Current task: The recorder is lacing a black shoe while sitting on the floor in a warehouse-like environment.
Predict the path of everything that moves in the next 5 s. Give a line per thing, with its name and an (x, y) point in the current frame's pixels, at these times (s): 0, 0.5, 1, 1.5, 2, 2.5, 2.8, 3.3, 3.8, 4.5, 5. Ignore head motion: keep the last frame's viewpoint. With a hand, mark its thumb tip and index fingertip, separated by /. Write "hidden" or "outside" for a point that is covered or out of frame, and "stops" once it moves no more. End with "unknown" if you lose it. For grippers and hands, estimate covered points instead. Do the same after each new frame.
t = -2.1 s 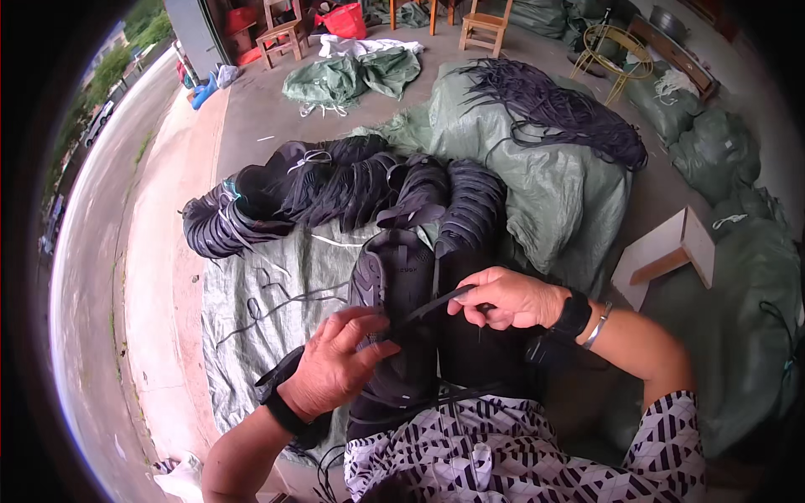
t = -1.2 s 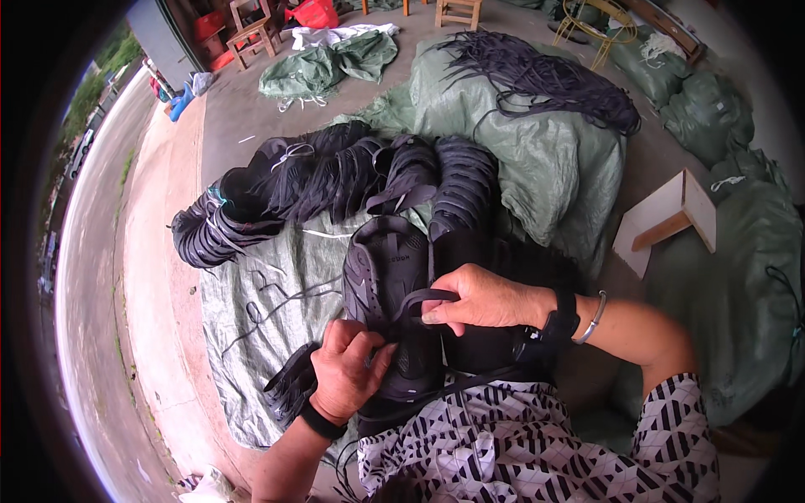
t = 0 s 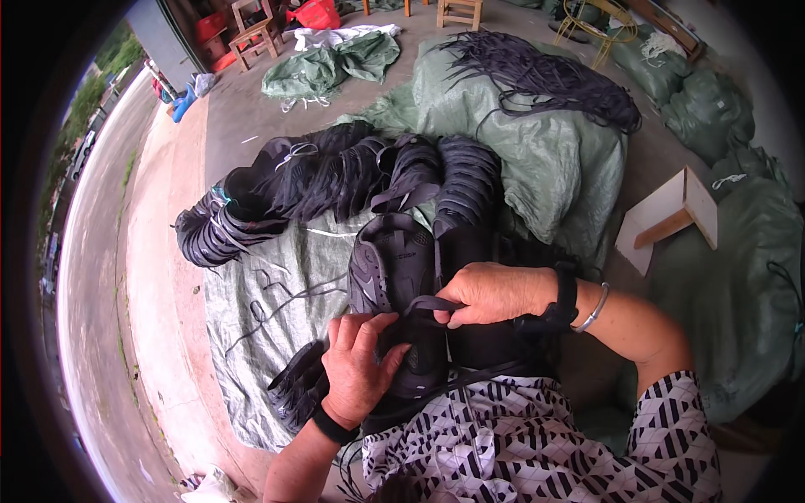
black shoelace: (425, 303) (403, 262) (393, 274) (405, 319) (387, 296) (403, 282) (457, 302) (448, 296) (448, 287) (396, 312) (400, 324)
left hand: (406, 351)/(388, 315) (419, 369)/(388, 321) (418, 365)/(388, 337) (415, 365)/(390, 342) (424, 369)/(425, 353) (400, 341)/(389, 338) (394, 318)/(379, 318) (405, 308)/(408, 287) (365, 266)/(384, 274) (264, 259)/(273, 267) (132, 377)/(133, 380)
right hand: (450, 326)/(451, 317) (388, 181)/(420, 217) (413, 308)/(431, 297) (438, 325)/(438, 311) (374, 233)/(415, 260) (412, 235)/(457, 240) (530, 265)/(572, 293) (506, 274)/(518, 268) (519, 255)/(527, 265) (468, 333)/(467, 331) (672, 253)/(668, 247)

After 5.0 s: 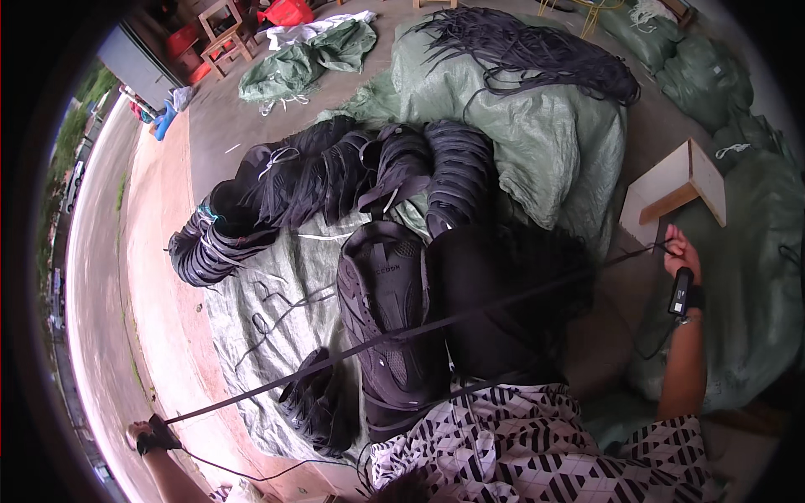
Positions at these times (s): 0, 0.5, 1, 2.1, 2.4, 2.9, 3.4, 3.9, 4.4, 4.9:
black shoelace: (396, 334) (396, 332) (400, 339) (399, 336) (397, 335) (393, 333) (401, 339) (408, 326) (407, 326) (425, 313)
left hand: (148, 407)/(148, 410) (140, 365)/(150, 359) (355, 346)/(364, 360) (363, 347)/(360, 358) (367, 341)/(363, 353) (368, 335)/(359, 344) (371, 329)/(377, 314) (378, 336)/(371, 323) (398, 291)/(397, 273) (430, 313)/(419, 302)
right hand: (678, 230)/(674, 224) (687, 248)/(686, 242) (451, 324)/(456, 319) (439, 319)/(451, 319) (431, 326)/(445, 321) (432, 324)/(442, 320) (441, 324)/(433, 316) (439, 325)/(433, 316) (444, 324)/(433, 316) (444, 313)/(446, 309)

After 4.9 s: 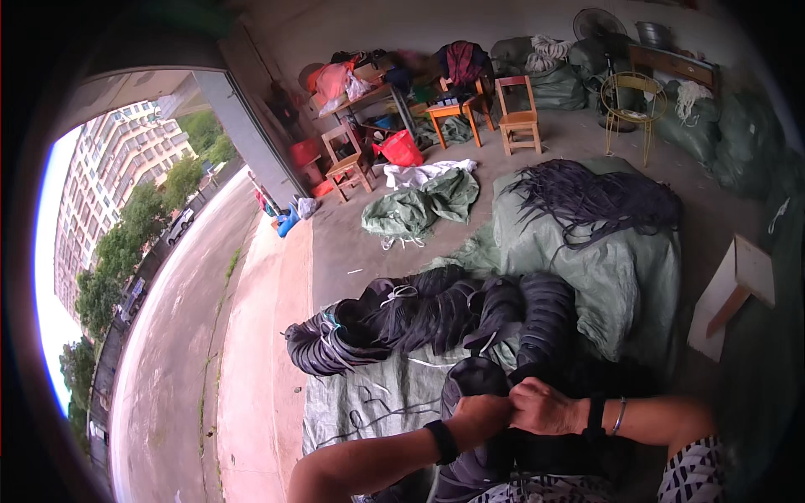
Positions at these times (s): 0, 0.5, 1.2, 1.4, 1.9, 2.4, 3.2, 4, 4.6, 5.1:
black shoelace: (503, 421) (505, 426) (474, 424) (485, 422) (500, 423) (500, 418) (506, 409) (482, 424) stops
left hand: (507, 423)/(500, 415) (499, 428)/(498, 421) (299, 372)/(308, 373) (253, 396)/(258, 395) (464, 442)/(482, 439) (457, 427)/(465, 420) (464, 429)/(453, 410) (445, 428)/(438, 429) (440, 411)/(440, 409) (441, 409)/(442, 408)
right hand: (517, 422)/(518, 418) (520, 431)/(519, 424) (642, 321)/(641, 337) (727, 301)/(727, 308) (525, 455)/(526, 453) (538, 412)/(533, 414) (595, 340)/(594, 345) (509, 458)/(511, 456) (502, 465)/(510, 462) (516, 463)/(523, 463)

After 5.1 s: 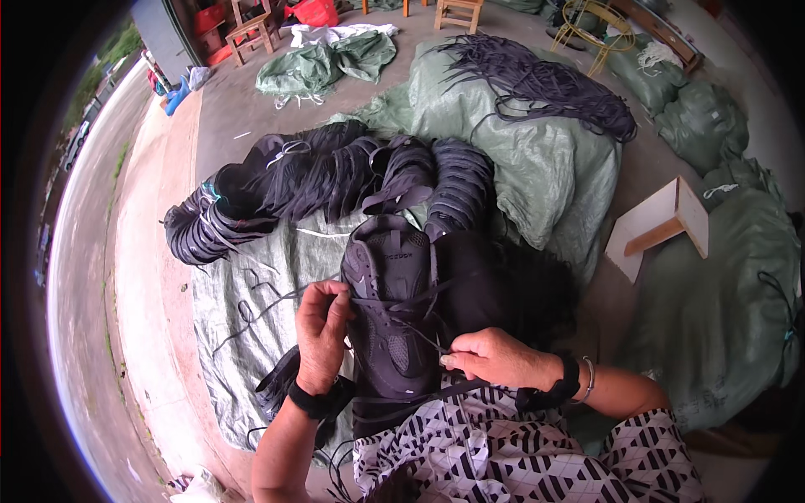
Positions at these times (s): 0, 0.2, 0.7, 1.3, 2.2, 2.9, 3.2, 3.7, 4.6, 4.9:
black shoelace: (400, 311) (400, 310) (388, 305) (384, 306) (396, 310) (403, 317) stops
left hand: (345, 291)/(346, 290) (322, 283)/(323, 275) (211, 258)/(215, 247) (178, 273)/(178, 258) (284, 318)/(283, 307) (370, 312)/(366, 318) (332, 306)/(336, 290) (359, 315)/(363, 319) (368, 305)/(373, 286) (365, 318)/(375, 292)
right hand: (448, 364)/(456, 363) (457, 318)/(459, 317) (433, 323)/(440, 324) (444, 312)/(450, 313) (506, 273)/(497, 273) (440, 306)/(451, 305) (440, 306)/(449, 303) (440, 306)/(442, 300) (444, 301)/(441, 295) (441, 299)/(434, 295)

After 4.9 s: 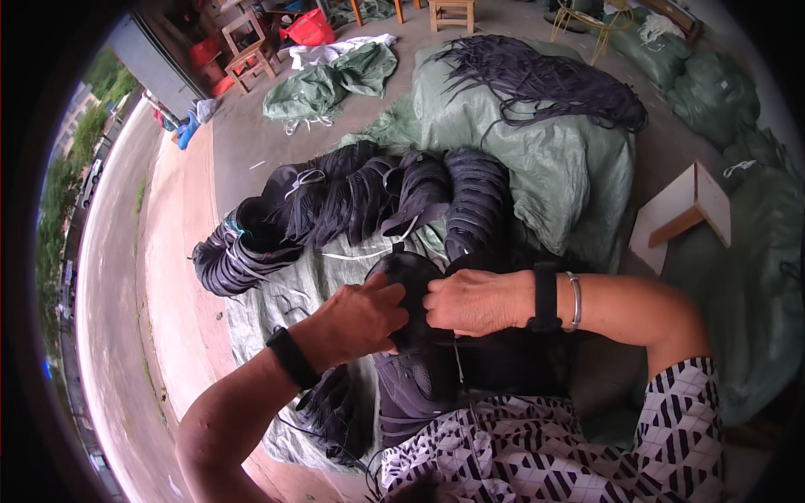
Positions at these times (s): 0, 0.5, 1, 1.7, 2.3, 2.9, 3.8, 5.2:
black shoelace: (418, 345) (419, 342) (423, 303) (416, 302) (413, 307) (423, 309) (402, 307) (418, 321)
left hand: (386, 348)/(392, 325) (407, 340)/(393, 333) (414, 285)/(410, 291) (407, 292)/(404, 298) (403, 286)/(402, 295) (410, 288)/(408, 293) (393, 285)/(402, 294) (396, 345)/(391, 333)
right hand: (456, 325)/(449, 321) (448, 335)/(450, 335) (408, 256)/(410, 272) (421, 246)/(420, 264) (406, 262)/(415, 260) (430, 277)/(445, 262) (410, 309)/(408, 301) (471, 302)/(478, 306)

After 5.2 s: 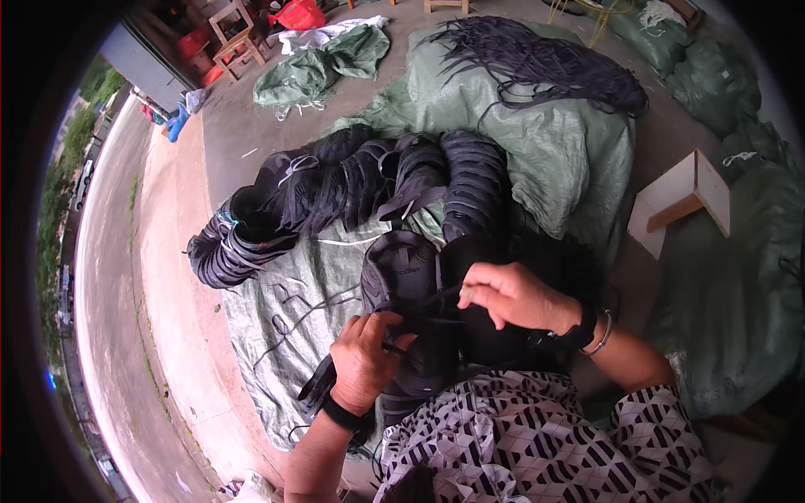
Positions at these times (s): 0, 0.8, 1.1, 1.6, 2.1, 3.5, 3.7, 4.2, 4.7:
black shoelace: (424, 308) (435, 321) (436, 314) (437, 293) (419, 307) (401, 310) (410, 309) (417, 312) (418, 316)
left hand: (401, 332)/(396, 321) (415, 329)/(412, 318) (406, 333)/(402, 323) (378, 312)/(376, 330) (385, 320)/(370, 320) (205, 318)/(217, 324) (254, 329)/(269, 338) (371, 303)/(376, 310) (362, 313)/(370, 318)
right hand: (477, 289)/(484, 293) (476, 356)/(484, 350) (482, 325)/(482, 323) (516, 228)/(521, 230) (544, 230)/(536, 234) (480, 300)/(482, 295) (542, 267)/(540, 270) (468, 284)/(458, 274) (457, 300)/(466, 298)

